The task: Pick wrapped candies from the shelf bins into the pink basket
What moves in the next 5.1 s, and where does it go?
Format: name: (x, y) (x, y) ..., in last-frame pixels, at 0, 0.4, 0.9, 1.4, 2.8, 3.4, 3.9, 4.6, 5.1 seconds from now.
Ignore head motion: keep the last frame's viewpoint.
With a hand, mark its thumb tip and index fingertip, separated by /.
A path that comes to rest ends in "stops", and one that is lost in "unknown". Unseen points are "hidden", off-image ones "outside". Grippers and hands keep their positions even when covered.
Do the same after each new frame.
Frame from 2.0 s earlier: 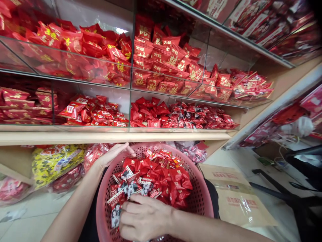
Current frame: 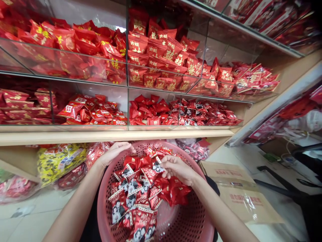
red candy packet with couple picture: (158, 165) (163, 170) (159, 180) (156, 181) (154, 179) (151, 181) stops
right hand: (160, 166)/(163, 165) (164, 168)/(166, 169) (160, 176)/(163, 177) (157, 176)/(161, 171) (156, 184)/(157, 178) (151, 183)/(156, 180) (151, 186)/(149, 178) (153, 195)/(148, 178) (153, 197)/(151, 176)

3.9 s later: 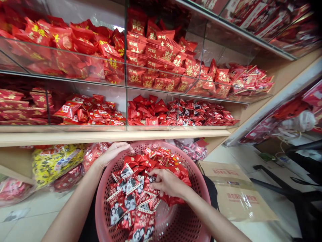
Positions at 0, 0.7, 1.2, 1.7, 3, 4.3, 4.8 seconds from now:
red candy packet with couple picture: hidden hidden hidden hidden (181, 118) (134, 223) (130, 221)
right hand: (149, 187)/(148, 178) (151, 196)/(147, 178) (152, 198)/(150, 177) (152, 194)/(151, 174) (182, 120)/(183, 117) (132, 208)/(142, 203) (158, 167)/(159, 168)

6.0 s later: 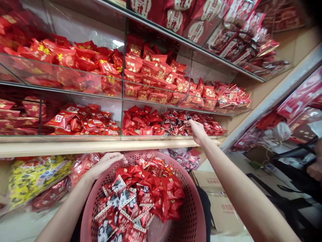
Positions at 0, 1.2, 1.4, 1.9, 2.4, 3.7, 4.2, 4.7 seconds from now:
pink plastic basket: (143, 208) (147, 214) (147, 215) (146, 214) (146, 215) (144, 209) stops
red candy packet with couple picture: (187, 126) (144, 178) (142, 177) (139, 195) (133, 198) stops
right hand: (187, 124)/(186, 125) (147, 175)/(145, 172) (149, 177)/(145, 169) (142, 188)/(142, 183) (140, 191)/(140, 184) (174, 129)/(176, 129) (162, 130)/(167, 131) unknown

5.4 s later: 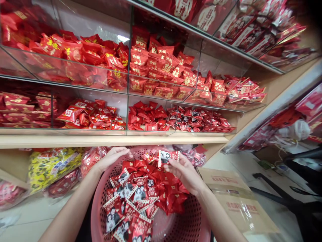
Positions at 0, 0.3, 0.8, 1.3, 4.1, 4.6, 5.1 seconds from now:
pink plastic basket: (151, 204) (151, 206) (151, 208) (151, 207) (150, 179) (144, 190) (128, 201)
red candy packet with couple picture: (168, 159) (163, 167) (155, 184) (127, 190) hidden hidden hidden
left hand: (129, 151)/(132, 156) (130, 151)/(132, 156) (130, 152)/(132, 156) (129, 151)/(131, 156) (125, 151)/(128, 155) (120, 155)/(122, 152) (105, 163)/(106, 158)
right hand: (171, 160)/(172, 157) (166, 169)/(165, 165) (160, 184)/(160, 180) (127, 183)/(127, 182) unknown

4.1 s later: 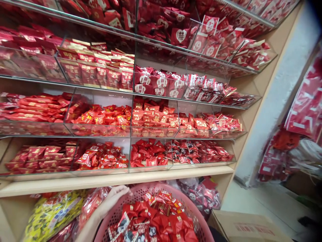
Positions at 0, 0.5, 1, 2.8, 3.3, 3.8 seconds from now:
pink plastic basket: (153, 223) (148, 241) outside outside outside (104, 224)
left hand: (129, 189)/(132, 194) (125, 194)/(126, 191) (110, 203)/(111, 198) unknown

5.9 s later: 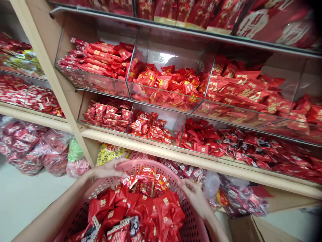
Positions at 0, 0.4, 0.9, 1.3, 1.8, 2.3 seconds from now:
pink plastic basket: (133, 210) (138, 213) (140, 213) (142, 208) (142, 196) (146, 185)
left hand: (126, 175)/(133, 162) (121, 183)/(133, 175) (123, 183)/(128, 176) unknown
right hand: (179, 181)/(179, 189) (179, 182)/(180, 189) (181, 182)/(180, 189) (181, 181)/(179, 188) (182, 182)/(179, 190) (211, 121)/(203, 119)

